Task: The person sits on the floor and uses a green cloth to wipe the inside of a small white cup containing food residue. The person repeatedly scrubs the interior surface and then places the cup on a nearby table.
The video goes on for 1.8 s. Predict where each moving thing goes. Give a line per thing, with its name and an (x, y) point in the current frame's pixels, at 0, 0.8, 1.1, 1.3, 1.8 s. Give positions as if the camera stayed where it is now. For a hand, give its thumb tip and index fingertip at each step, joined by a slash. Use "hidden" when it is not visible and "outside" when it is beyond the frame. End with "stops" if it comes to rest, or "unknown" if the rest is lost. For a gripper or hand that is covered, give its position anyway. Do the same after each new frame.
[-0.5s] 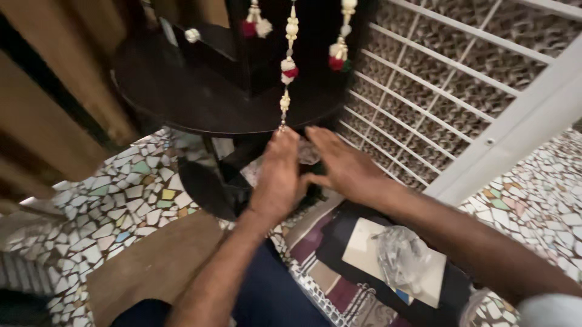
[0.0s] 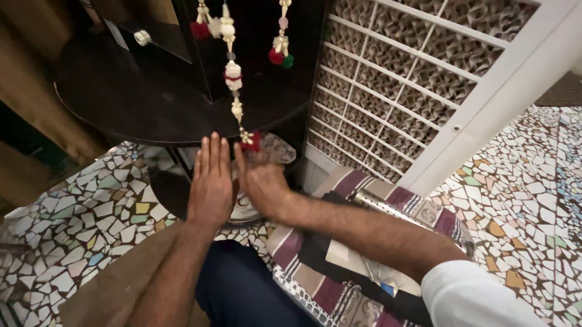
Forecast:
crumpled printed plastic packet: (276, 152) (264, 156) (256, 158) (231, 168) (296, 217)
left hand: (231, 174)/(223, 140) (225, 201)/(208, 173) (232, 198)/(209, 168) (241, 185)/(224, 154) (298, 223)/(285, 201)
right hand: (251, 181)/(239, 147) (230, 196)/(228, 184) (231, 184)/(233, 178) (231, 179)/(236, 172) (284, 183)/(282, 180)

